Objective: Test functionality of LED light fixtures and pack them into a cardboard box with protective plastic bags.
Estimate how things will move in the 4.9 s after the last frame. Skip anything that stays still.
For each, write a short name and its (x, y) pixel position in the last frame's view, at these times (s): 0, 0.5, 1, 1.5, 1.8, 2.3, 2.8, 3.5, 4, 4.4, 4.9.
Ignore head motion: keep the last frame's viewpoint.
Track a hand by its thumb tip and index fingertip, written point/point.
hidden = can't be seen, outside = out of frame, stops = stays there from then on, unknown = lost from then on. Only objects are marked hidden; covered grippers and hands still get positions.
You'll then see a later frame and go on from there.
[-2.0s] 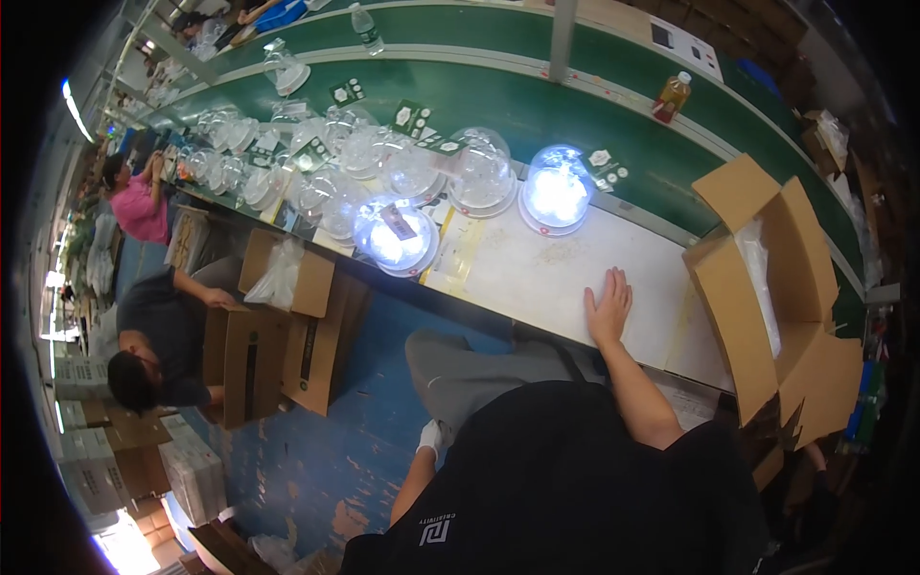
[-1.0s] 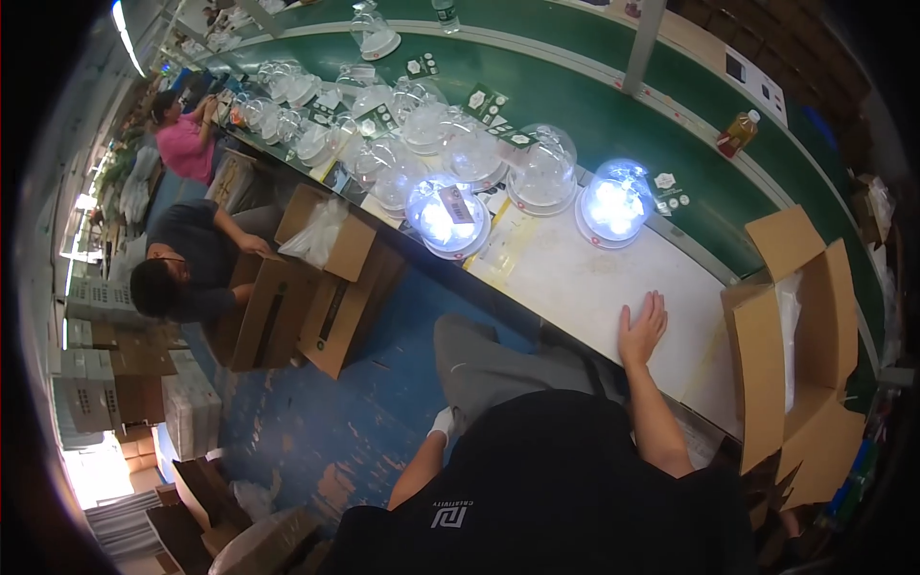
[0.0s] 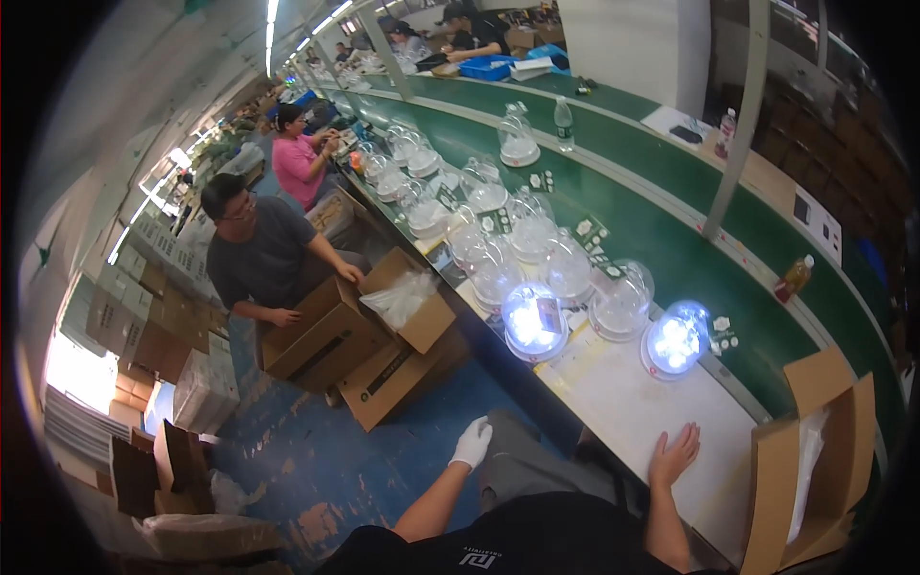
clear dome LED lamp with green tag: (517, 141) (517, 141) (517, 141) (517, 141) (517, 141) (517, 141) (517, 141) (628, 179) (693, 172) (633, 438) (666, 448)
left hand: (489, 427)/(485, 419) (521, 446)/(518, 429) (523, 441)/(520, 424) unknown
right hand: (666, 434)/(690, 422) (666, 433)/(690, 421) (666, 435)/(690, 422) (665, 434)/(689, 421) (664, 435)/(688, 422) (664, 436)/(688, 424) (652, 452)/(677, 437) (643, 454)/(669, 443) (650, 440)/(679, 425) (615, 522)/(632, 457) (626, 476)/(681, 433)

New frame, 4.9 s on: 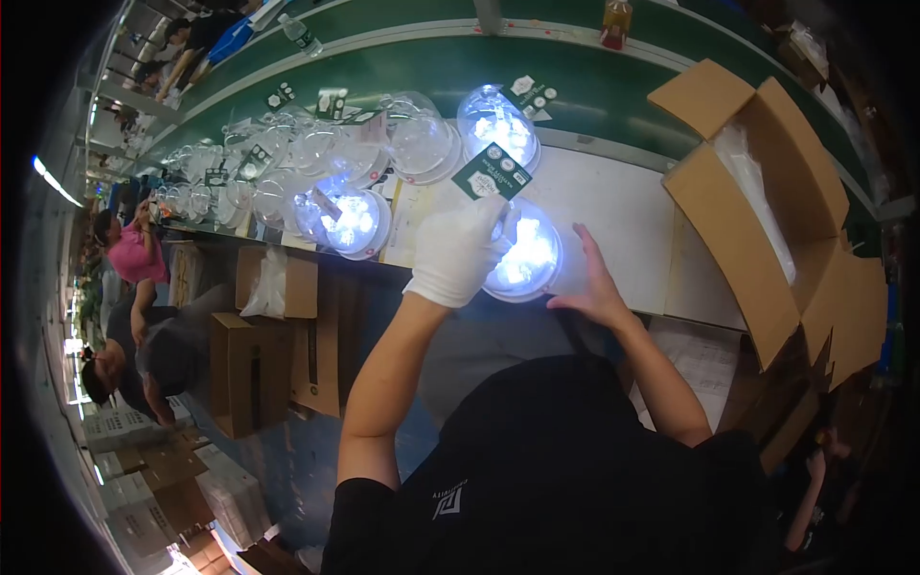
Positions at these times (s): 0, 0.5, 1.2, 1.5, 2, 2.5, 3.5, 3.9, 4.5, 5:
clear dome LED lamp with green tag: (517, 252) (536, 241) (537, 238) (529, 242) (523, 240) (519, 234) (515, 234) (522, 239) stops
left hand: (512, 214)/(499, 219) (537, 220)/(524, 209) (555, 275)/(508, 199) (549, 233)/(551, 198) (542, 276)/(480, 229) (561, 264)/(570, 245) (562, 242)/(560, 224) (551, 264)/(552, 239) (490, 226)/(490, 200) (560, 212)/(555, 221)
right hand: (547, 304)/(577, 225) (538, 293)/(564, 215) (543, 291)/(564, 221) (538, 292)/(552, 234) (536, 288)/(550, 230) (542, 282)/(555, 229) (542, 280)/(551, 229) (544, 273)/(552, 226) (534, 290)/(554, 217) (536, 295)/(556, 223)

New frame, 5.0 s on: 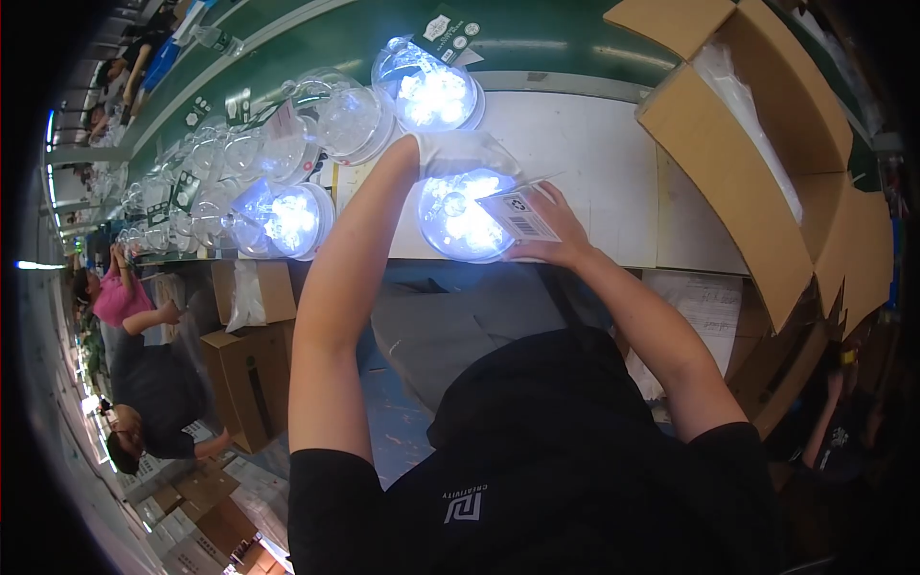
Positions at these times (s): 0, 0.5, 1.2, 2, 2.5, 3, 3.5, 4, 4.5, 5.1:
left hand: (510, 171)/(508, 180) (423, 168)/(452, 168) (433, 195)/(449, 164) (495, 178)/(468, 149) (472, 181)/(468, 145) (490, 197)/(470, 162) (492, 198)/(459, 161) (514, 217)/(441, 174) (495, 255)/(436, 223) (522, 237)/(524, 211)
right hand: (503, 265)/(514, 179) (499, 263)/(505, 175) (505, 260)/(507, 176) (506, 257)/(512, 173) (502, 260)/(509, 173) (503, 260)/(509, 177) (503, 259)/(510, 177) (503, 258)/(511, 180) (504, 257)/(512, 179) (506, 243)/(509, 186)

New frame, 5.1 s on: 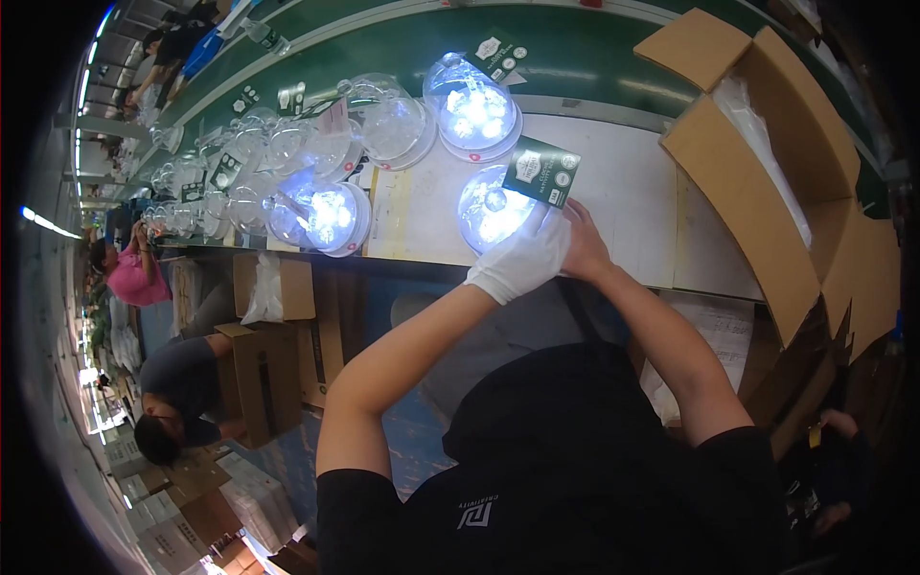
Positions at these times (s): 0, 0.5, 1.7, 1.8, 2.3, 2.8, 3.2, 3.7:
clear dome LED lamp with green tag: (503, 213) (510, 215) (516, 215) (514, 216) (513, 214) (489, 226) stops
long open cardboard box: (260, 382) (260, 382) (260, 382) (260, 382) (260, 382) (260, 382) (260, 382) (287, 379)
left hand: (552, 249)/(555, 226) (530, 295)/(550, 273) (538, 192)/(494, 150) (533, 194)/(487, 165) (504, 272)/(464, 241) (456, 298)/(447, 282) (322, 394)/(289, 402) (356, 362)/(347, 369)
right hand: (534, 258)/(541, 204) (533, 259)/(548, 194) (531, 263)/(550, 187) (529, 265)/(549, 185) (546, 258)/(558, 184) (517, 213)/(490, 176) (539, 201)/(521, 175) (540, 199)/(514, 175)

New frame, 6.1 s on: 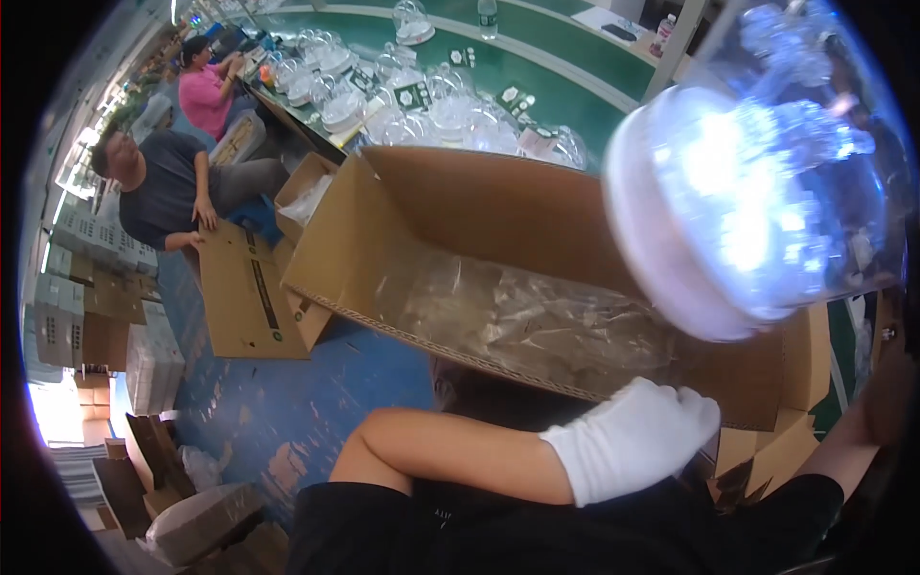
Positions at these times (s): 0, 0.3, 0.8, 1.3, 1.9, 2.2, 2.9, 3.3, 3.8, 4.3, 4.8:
clear dome LED lamp with green tag: hidden (616, 223) (536, 276) (488, 311) (485, 310) (485, 308) (485, 312) (491, 314) (485, 312) (467, 288) (471, 290)
long open cardboard box: (525, 287) (522, 303) (525, 305) (560, 322) stops
clear plastic bag: (525, 319) (525, 319) (525, 319) (525, 319) (577, 316) (573, 330) (573, 323) (579, 329) (564, 325) (577, 310) (575, 318)
left hand: (669, 430)/(689, 403) (467, 399)/(467, 381) (541, 423)/(529, 414) (468, 311)/(483, 259) (465, 337)/(479, 324) (478, 347)/(495, 340) (485, 349)/(491, 347) (479, 347)/(495, 342) (475, 336)/(485, 331) (467, 280)/(469, 264) (468, 276)/(461, 263)

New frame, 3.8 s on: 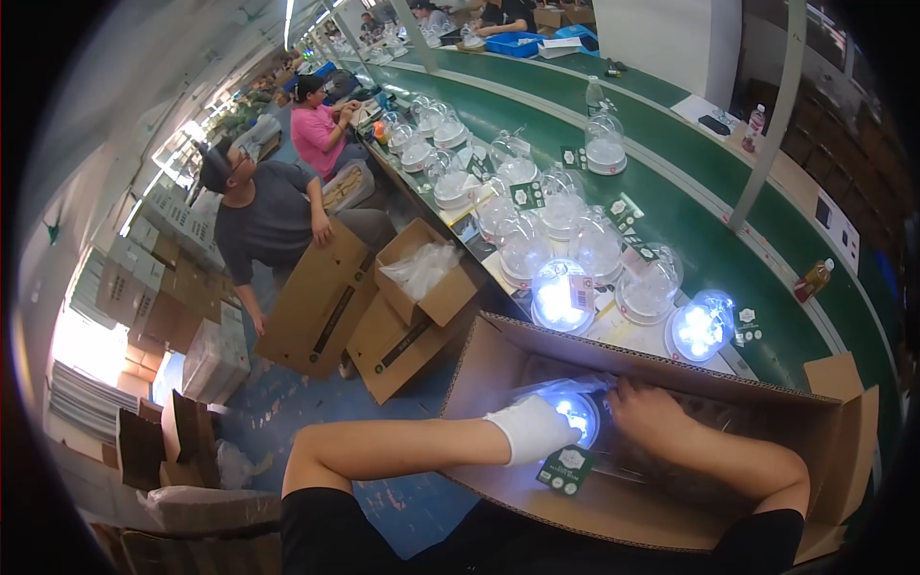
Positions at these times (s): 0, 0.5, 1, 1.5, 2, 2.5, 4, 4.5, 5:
clear dome LED lamp with green tag: (565, 418) (554, 397) (557, 399) (557, 405) (558, 398) (557, 400) (571, 398) (569, 400) (591, 396)
clear plastic bag: (632, 438) (647, 421) (643, 427) (643, 425) (643, 422) (642, 426) (645, 442) stops
clear dome LED lamp with green tag: (605, 145) (605, 145) (605, 145) (605, 145) (605, 145) (605, 145) (605, 145) (733, 235) (747, 252)
left hand: (551, 438)/(560, 435) (556, 391)/(560, 375) (557, 387)/(553, 372) (555, 395)/(558, 382) (556, 383)/(558, 367) (548, 398)/(556, 389) (544, 408)/(552, 399) (546, 426)/(573, 378) (579, 432)/(601, 388)
right hand: (624, 415)/(625, 405) (602, 470)/(597, 456) (581, 472)/(576, 462) (580, 471)/(577, 467) (544, 464)/(551, 449) (557, 474)/(540, 463) (792, 212)/(777, 207) (763, 222)/(757, 202) (764, 229)/(761, 223)

